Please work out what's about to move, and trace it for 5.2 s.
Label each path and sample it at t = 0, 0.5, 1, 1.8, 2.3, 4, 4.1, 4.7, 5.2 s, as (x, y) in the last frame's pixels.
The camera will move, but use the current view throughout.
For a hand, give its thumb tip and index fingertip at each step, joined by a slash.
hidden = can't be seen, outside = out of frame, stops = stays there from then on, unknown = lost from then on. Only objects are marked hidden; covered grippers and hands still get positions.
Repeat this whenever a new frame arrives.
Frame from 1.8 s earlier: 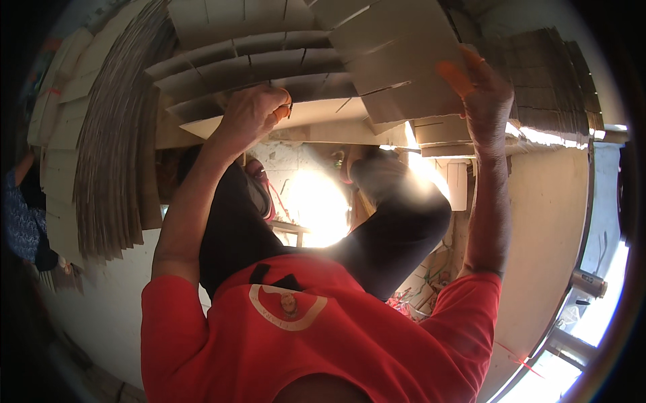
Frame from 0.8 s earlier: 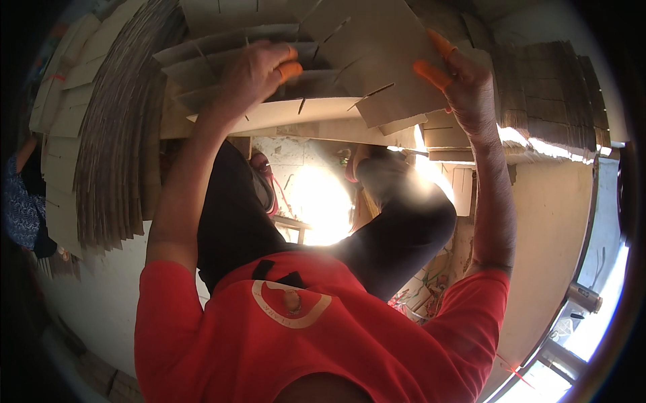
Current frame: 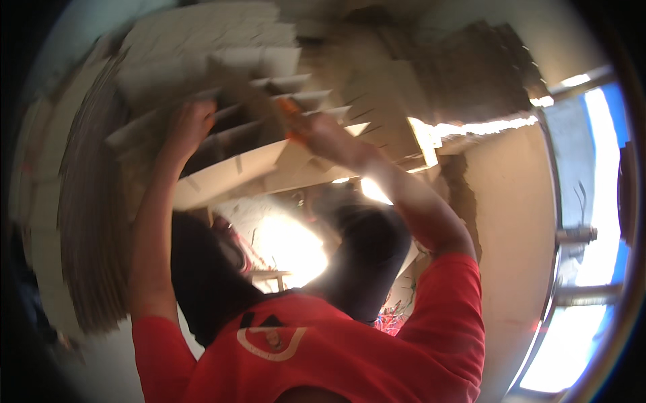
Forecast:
cardboard divider grid: (237, 136) (242, 137) (245, 135) (205, 142) (201, 139) (238, 135) (237, 136) (192, 144) (181, 147)
short slotted cardboard sheet: (252, 99) (273, 131) (273, 131) (273, 131) (273, 131) (273, 131) (273, 131) hidden hidden
short slotted cardboard sheet: hidden hidden (390, 118) (261, 115) (241, 120) (220, 140) (220, 140) hidden hidden
short slotted cardboard sheet: hidden hidden hidden hidden hidden (392, 98) (391, 96) (216, 131) (193, 131)
left hand: (211, 120)/(206, 117) (207, 122)/(206, 116) (202, 137)/(201, 121) (218, 182)/(214, 175) (220, 176)/(217, 170) (197, 182)/(189, 166) (195, 182)/(187, 167) (183, 189)/(180, 178) (183, 185)/(183, 180)
right hand: (293, 138)/(286, 121) (297, 154)/(288, 131) (408, 138)/(420, 132) (308, 124)/(311, 74) (279, 132)/(276, 85) (419, 122)/(429, 119) (422, 116)/(433, 115) (255, 117)/(246, 62) (223, 121)/(213, 70)

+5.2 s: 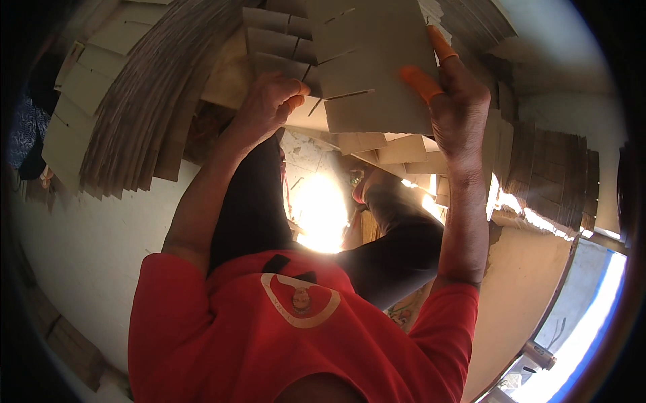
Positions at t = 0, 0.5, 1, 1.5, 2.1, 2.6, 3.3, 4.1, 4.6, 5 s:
cardboard divider grid: (298, 65) (293, 63) (290, 57) (365, 80) (357, 89) (352, 83) (190, 56) hidden hidden hidden
short slotted cardboard sheet: (371, 62) (358, 65) (340, 60) (319, 61) (318, 79) hidden hidden hidden hidden hidden
short slotted cardboard sheet: hidden hidden hidden hidden hidden (472, 156) (472, 156) (479, 152) (511, 105) (494, 89)
left hand: (301, 99)/(305, 93) (300, 99)/(304, 94) (305, 98)/(309, 92) (307, 96)/(310, 92) (317, 83)/(345, 45) (326, 65)/(332, 56) (125, 52)/(123, 40) (327, 51)/(328, 38) (386, 33)/(398, 14) (389, 20)/(398, 17)
right hand: (407, 77)/(426, 34) (395, 69)/(408, 30) (372, 63)/(374, 21) (336, 80)/(332, 42) (410, 78)/(429, 66) (387, 110)/(397, 105) (481, 183)/(497, 177) (493, 180)/(495, 184) (514, 145)/(521, 145) (493, 119)/(510, 119)

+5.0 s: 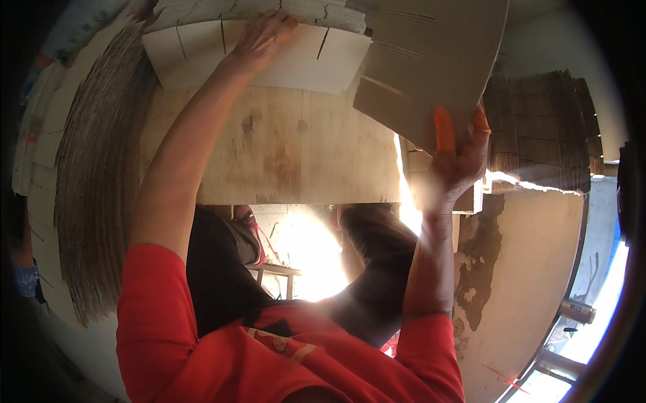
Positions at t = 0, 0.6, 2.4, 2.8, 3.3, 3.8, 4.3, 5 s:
short slotted cardboard sheet: (429, 65) (404, 68) (384, 56) (392, 51) (400, 52) (400, 61) (395, 68) (370, 51)
long slotted cardboard strip: (257, 55) (256, 88) (298, 149) (296, 151) (299, 156) (306, 169) (309, 171) (298, 182)
long slotted cardboard strip: hidden (252, 48) (252, 48) (246, 58) (253, 61) (260, 74) (272, 81) (290, 139)
left hand: (281, 33)/(289, 25) (305, 82)/(312, 80) (299, 73)/(302, 45) (282, 36)/(291, 23) (302, 47)/(311, 45) (313, 58)/(323, 55) (330, 74)/(342, 71) (315, 47)/(308, 33)
right hand: (439, 112)/(466, 98) (416, 113)/(448, 92) (396, 123)/(401, 111) (397, 120)/(402, 106) (405, 128)/(412, 103) (414, 142)/(423, 118) (410, 138)/(415, 131) (388, 131)/(396, 120)

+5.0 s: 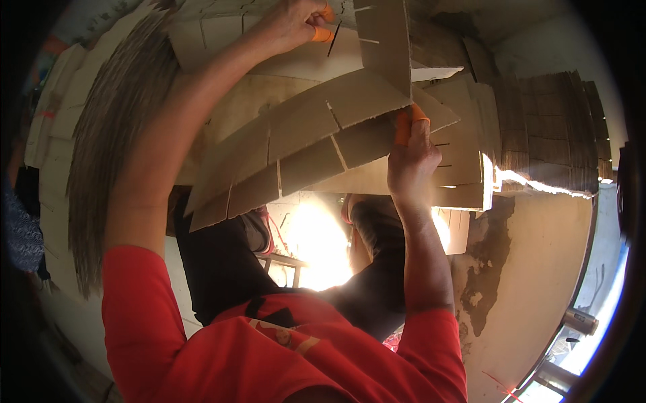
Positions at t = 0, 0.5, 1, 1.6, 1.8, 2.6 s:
short slotted cardboard sheet: (386, 45) (347, 32) (388, 46) (371, 43) (375, 42) (374, 51)
long slotted cardboard strip: (273, 55) (273, 55) (273, 55) (262, 44) (254, 46) (260, 54)
left hand: (334, 39)/(328, 27) (401, 87)/(394, 85) (327, 18)/outside (298, 27)/(309, 20) (299, 27)/(309, 21) (319, 50)/(335, 44)
right hand: (401, 120)/(409, 109) (384, 127)/(386, 114) (403, 120)/(410, 105) (391, 116)/(398, 97) (398, 120)/(403, 99) (395, 121)/(401, 105)

